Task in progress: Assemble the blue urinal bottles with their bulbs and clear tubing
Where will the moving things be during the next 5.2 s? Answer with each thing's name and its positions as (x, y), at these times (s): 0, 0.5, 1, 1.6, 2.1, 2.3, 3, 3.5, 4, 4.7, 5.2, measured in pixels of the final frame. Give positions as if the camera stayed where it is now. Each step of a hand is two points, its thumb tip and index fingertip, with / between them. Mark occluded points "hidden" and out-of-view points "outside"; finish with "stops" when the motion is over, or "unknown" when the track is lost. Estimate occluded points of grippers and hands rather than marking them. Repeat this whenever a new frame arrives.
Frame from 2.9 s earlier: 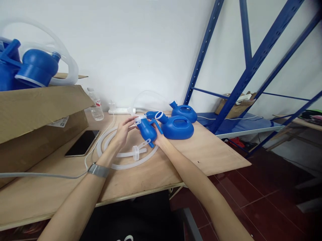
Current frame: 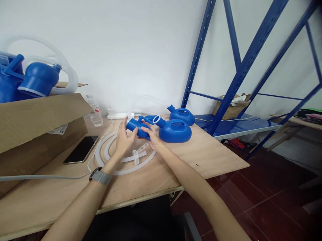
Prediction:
blue bulb with handle: (138, 128) (138, 128) (138, 129) (138, 136) stops
translucent white bulb cap: (126, 123) (128, 123) (128, 124) (127, 137) (126, 138) (126, 138) (127, 138) hidden hidden hidden hidden
left hand: (137, 129)/(128, 116) (139, 128)/(131, 117) (134, 126)/(129, 120) (132, 125)/(129, 131) (133, 129)/(131, 132) (134, 128)/(131, 132) (136, 128)/(134, 126) (135, 129)/(137, 128) (133, 129)/(133, 131) (135, 131)/(135, 133) (135, 131)/(135, 133)
right hand: (141, 127)/(141, 120) (142, 127)/(141, 122) (141, 129)/(140, 122) (143, 137)/(140, 132) (143, 138)/(139, 131) (143, 138)/(139, 132) (142, 138)/(138, 131) (141, 138)/(138, 131) (135, 132)/(137, 127) (138, 131)/(135, 131) (136, 134)/(135, 131)

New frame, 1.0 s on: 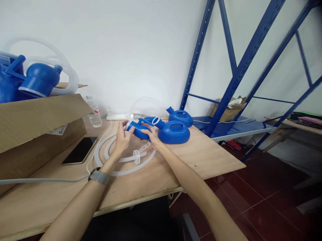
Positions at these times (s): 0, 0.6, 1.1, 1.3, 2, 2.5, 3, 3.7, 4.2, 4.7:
blue bulb with handle: (138, 130) (138, 137) stops
translucent white bulb cap: (128, 125) (127, 138) (126, 139) (126, 139) (127, 139) hidden hidden hidden hidden hidden
left hand: (134, 127)/(129, 121) (132, 126)/(129, 132) (134, 130)/(131, 133) (134, 130)/(131, 133) (136, 129)/(134, 127) (135, 130)/(136, 129) (133, 130)/(133, 132) (135, 132)/(134, 134) stops
right hand: (141, 130)/(140, 123) (143, 138)/(140, 133) (143, 139)/(139, 132) (143, 139)/(139, 133) (142, 139)/(138, 132) (141, 139)/(138, 132) (135, 133)/(137, 128) (138, 132)/(135, 132) (136, 135)/(134, 132) (138, 133)/(137, 133)

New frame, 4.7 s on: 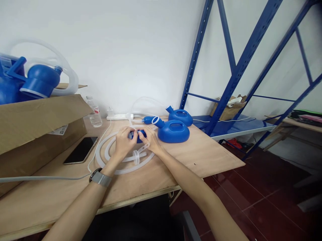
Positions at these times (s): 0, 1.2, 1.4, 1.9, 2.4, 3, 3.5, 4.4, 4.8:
right hand: (138, 132)/(136, 132) (143, 128)/(144, 132) (141, 128)/(142, 131) (137, 130)/(137, 130) (138, 129)/(138, 130) (141, 127)/(143, 131) (139, 129)/(141, 131) (138, 132)/(141, 131) (140, 132)/(140, 131)

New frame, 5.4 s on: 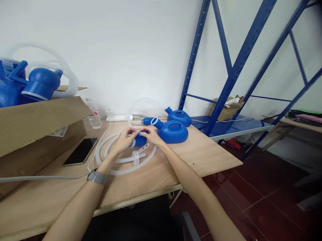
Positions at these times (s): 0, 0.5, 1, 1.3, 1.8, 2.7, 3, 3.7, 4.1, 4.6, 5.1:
blue bulb with handle: (140, 140) (141, 140) (140, 139) (140, 138) (141, 132) (123, 131) (120, 131) (125, 135) (130, 138) stops
translucent white bulb cap: (132, 143) (133, 144) (133, 143) (134, 137) (135, 129) (111, 130) (109, 132) hidden hidden hidden (120, 139)
coiled clear tubing with cap: (125, 157) (125, 157) (125, 157) (125, 157) (125, 157) (125, 157) (125, 157) (124, 156) (124, 151) (126, 148) (125, 148)
left hand: (139, 131)/(137, 133) (138, 132)/(135, 133) (137, 132)/(136, 133) (137, 132)/(138, 134) (139, 136)/(133, 120) (118, 126)/(113, 129) (113, 127)/(113, 130) unknown
right hand: (139, 133)/(139, 132) (139, 133)/(140, 133) (139, 132)/(140, 132) (139, 129)/(139, 131) (144, 123)/(144, 124) (135, 135)/(134, 134) (133, 141)/(128, 152) (137, 153)/(128, 150) (139, 141)/(133, 140) (155, 113)/(148, 117) (166, 123)/(168, 124)

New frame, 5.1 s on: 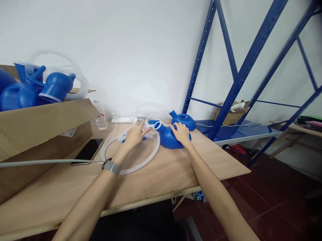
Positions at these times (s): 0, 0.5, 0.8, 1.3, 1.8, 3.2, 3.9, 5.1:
coiled clear tubing with cap: (130, 150) (126, 144) stops
left hand: (150, 128)/(146, 120) (154, 137)/(153, 120) (149, 131)/(154, 120) (153, 135)/(153, 120) (159, 128)/(160, 125) (157, 127)/(161, 125) (158, 128)/(159, 125) (158, 128)/(158, 126)
right hand: (171, 126)/(172, 127) (167, 126)/(168, 127) (167, 126)/(167, 128) (166, 126)/(167, 126) (166, 126)/(166, 127) (163, 124)/(166, 126) (161, 125)/(166, 127) (160, 126)/(165, 126)

